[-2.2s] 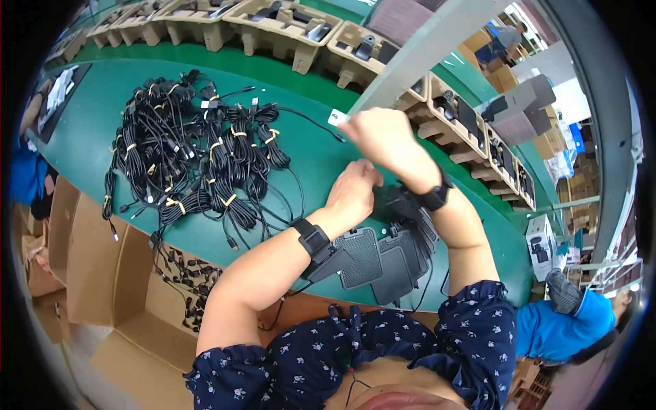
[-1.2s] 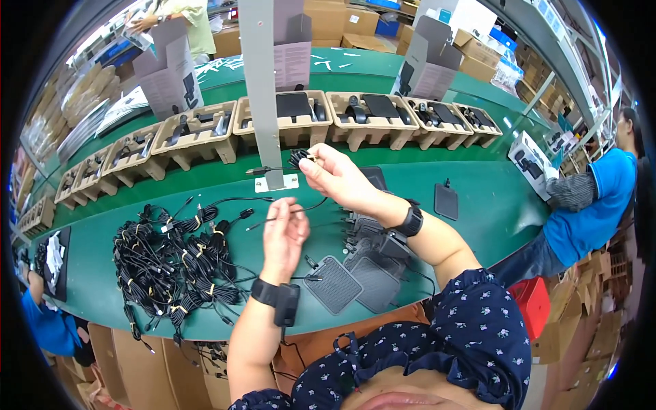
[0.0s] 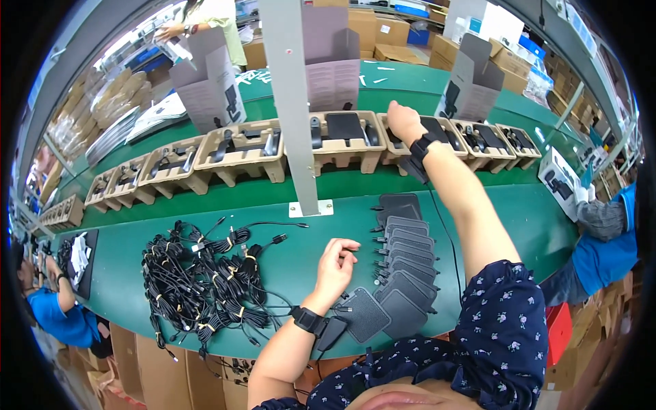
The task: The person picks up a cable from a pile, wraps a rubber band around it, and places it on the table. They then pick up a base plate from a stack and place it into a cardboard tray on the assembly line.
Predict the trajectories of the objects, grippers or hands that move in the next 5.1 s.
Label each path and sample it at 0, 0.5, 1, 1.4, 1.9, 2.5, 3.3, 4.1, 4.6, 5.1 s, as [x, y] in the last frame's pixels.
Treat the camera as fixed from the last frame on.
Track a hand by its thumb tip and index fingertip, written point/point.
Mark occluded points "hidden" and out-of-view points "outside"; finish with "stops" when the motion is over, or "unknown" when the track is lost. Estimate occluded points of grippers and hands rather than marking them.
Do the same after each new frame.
coiled black USB cable: [250, 266] [250, 266] [250, 266] [250, 266] [250, 266] [249, 269] [339, 211] [368, 249] [376, 118] hidden
left hand: [350, 256]/[357, 247] [350, 258]/[357, 250] [345, 254]/[353, 246] [345, 255]/[352, 249] [342, 252]/[348, 246] [370, 252]/[364, 231] [324, 232]/[309, 213] [344, 234]/[349, 236] [338, 244]/[339, 242] [342, 245]/[343, 241]
right hand: [390, 116]/[394, 115] [392, 125]/[395, 123] [398, 132]/[392, 128] [403, 133]/[397, 128] [399, 165]/[398, 159] [267, 262]/[246, 258] [354, 215]/[345, 198] [371, 245]/[355, 229] [377, 99]/[378, 102] [361, 112]/[367, 111]

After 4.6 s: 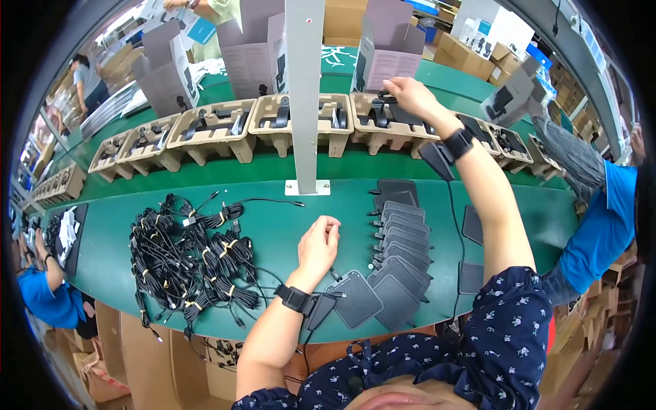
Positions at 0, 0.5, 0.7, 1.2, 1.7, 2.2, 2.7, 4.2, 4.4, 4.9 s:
coiled black USB cable: [385, 99] hidden hidden hidden hidden [401, 115] [401, 115] hidden hidden hidden
coiled black USB cable: [222, 215] [222, 215] [222, 215] [222, 215] [222, 215] [222, 215] [222, 215] [222, 215] [222, 215] [236, 210]
black square base plate: [397, 191] [397, 191] [397, 191] [397, 191] [397, 191] [397, 191] [399, 205] [374, 106] [385, 112] [385, 112]
left hand: [336, 226]/[336, 225] [340, 227]/[341, 224] [345, 228]/[345, 225] [343, 225]/[344, 222] [340, 223]/[341, 221] [333, 228]/[336, 224] [333, 230]/[335, 226] [355, 234]/[351, 227] [361, 232]/[357, 226] [371, 228]/[367, 221]
right hand: [387, 81]/[387, 85] [369, 96]/[375, 95] [369, 98]/[379, 93] [382, 104]/[383, 100] [397, 113]/[398, 106] [432, 182]/[432, 170] [374, 195]/[380, 186] [380, 106]/[394, 100] [347, 153]/[359, 151] [251, 216]/[242, 198]

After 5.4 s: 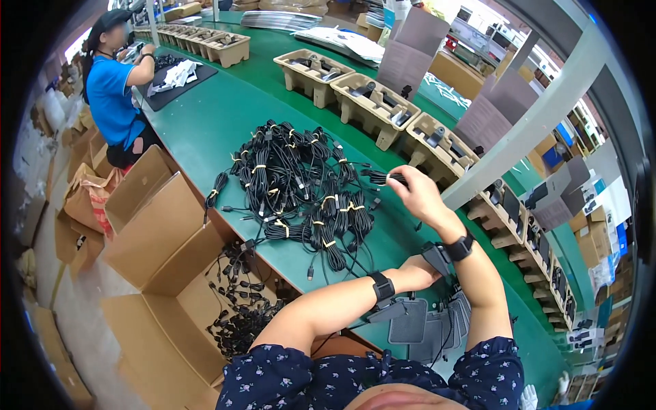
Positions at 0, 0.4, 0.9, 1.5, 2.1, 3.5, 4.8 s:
coiled black USB cable: [387, 179] [454, 219] [437, 258] [511, 191] hidden [511, 207] hidden
black square base plate: [505, 327] [505, 327] [505, 327] [505, 327] hidden [502, 325] [487, 182]
left hand: [443, 272]/[448, 261] [449, 244]/[446, 219] [442, 268]/[449, 253] [423, 261]/[432, 254] [427, 264]/[434, 261] [418, 257]/[423, 256] [428, 265]/[432, 267]
right hand: [393, 184]/[396, 173] [456, 228]/[454, 217] [452, 275]/[448, 249] [518, 188]/[519, 191] [500, 182]/[503, 186] [488, 338]/[509, 313] [495, 169]/[496, 160]

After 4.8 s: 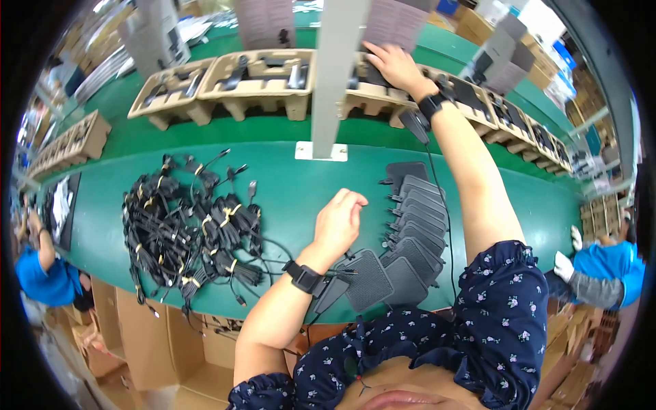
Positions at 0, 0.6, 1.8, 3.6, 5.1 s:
coiled black USB cable: hidden [245, 201] [313, 196] hidden [418, 88]
black square base plate: [373, 71] [408, 81] stops
black square base plate: [407, 173] [407, 173] [407, 173] [407, 173] [370, 137]
left hand: [357, 204]/[363, 203] [366, 204]/[369, 196] [330, 183]/[338, 175] [333, 205]/[336, 200] [329, 207]/[331, 197]
right hand: [374, 53]/[370, 42] [254, 206]/[263, 191] [326, 197]/[309, 177] [381, 65]/[384, 58] [394, 133]/[403, 134]

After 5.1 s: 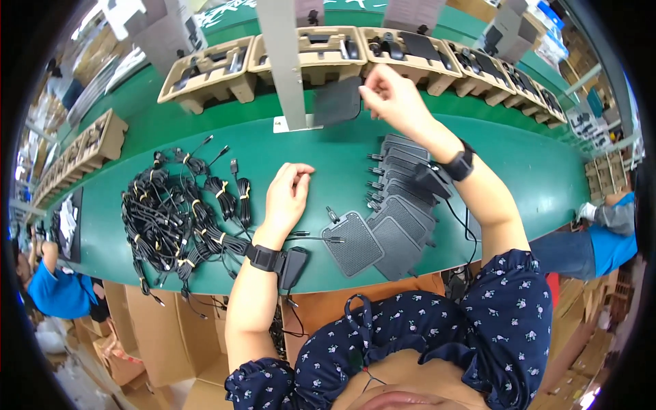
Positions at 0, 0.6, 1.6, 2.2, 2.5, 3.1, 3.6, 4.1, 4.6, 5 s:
coiled black USB cable: hidden hidden hidden hidden [234, 189] [324, 79] [328, 81] [332, 83] [336, 84] [335, 90]
black square base plate: [338, 101] [336, 152] [344, 41] hidden hidden hidden hidden hidden hidden hidden
left hand: [310, 177]/[311, 167] [318, 172]/[322, 163] [318, 175]/[318, 170] [334, 173]/[328, 149] [331, 165]/[330, 147] [294, 132]/[292, 132] [313, 143]/[325, 152] [316, 148]/[313, 148] [321, 154]/[312, 151] [326, 174]/[323, 174]
right hand: [360, 94]/[370, 93] [348, 140]/[341, 114] [351, 36]/[365, 23] [249, 183]/[218, 201] [248, 174]/[233, 171] [327, 80]/[317, 76] [295, 166]/[268, 156] [331, 143]/[313, 131] [357, 81]/[346, 72] [357, 85]/[352, 75]

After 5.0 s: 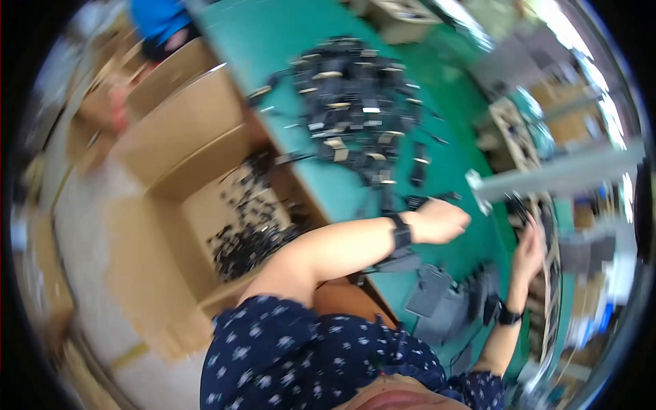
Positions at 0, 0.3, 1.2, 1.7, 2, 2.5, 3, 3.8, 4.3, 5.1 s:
coiled black USB cable: [520, 209] [554, 216] [553, 198] [553, 209] [553, 218] [553, 234] hidden hidden hidden hidden
coiled black USB cable: [419, 167] [419, 167] [419, 167] [419, 167] [419, 167] [419, 167] [419, 167] [419, 167] [461, 176] [497, 228]
black square base plate: [428, 291] [428, 291] [428, 291] [428, 291] [428, 291] [441, 271] [556, 207] [544, 206] stops
left hand: [461, 232]/[457, 229] [458, 229]/[456, 227] [455, 231]/[454, 230] [458, 228]/[457, 227] [457, 225]/[456, 224] [454, 223]/[456, 221] [456, 227]/[455, 225] [453, 230]/[454, 228] [462, 250]/[455, 241] [469, 235]/[479, 226]
right hand: [533, 227]/[534, 217] [563, 232]/[565, 224] [547, 193]/[550, 201] [546, 205]/[548, 206] [538, 231]/[541, 228] [439, 296]/[449, 267] [575, 209]/[580, 203] [439, 173]/[457, 182] [461, 167]/[466, 149] [492, 243]/[505, 222]

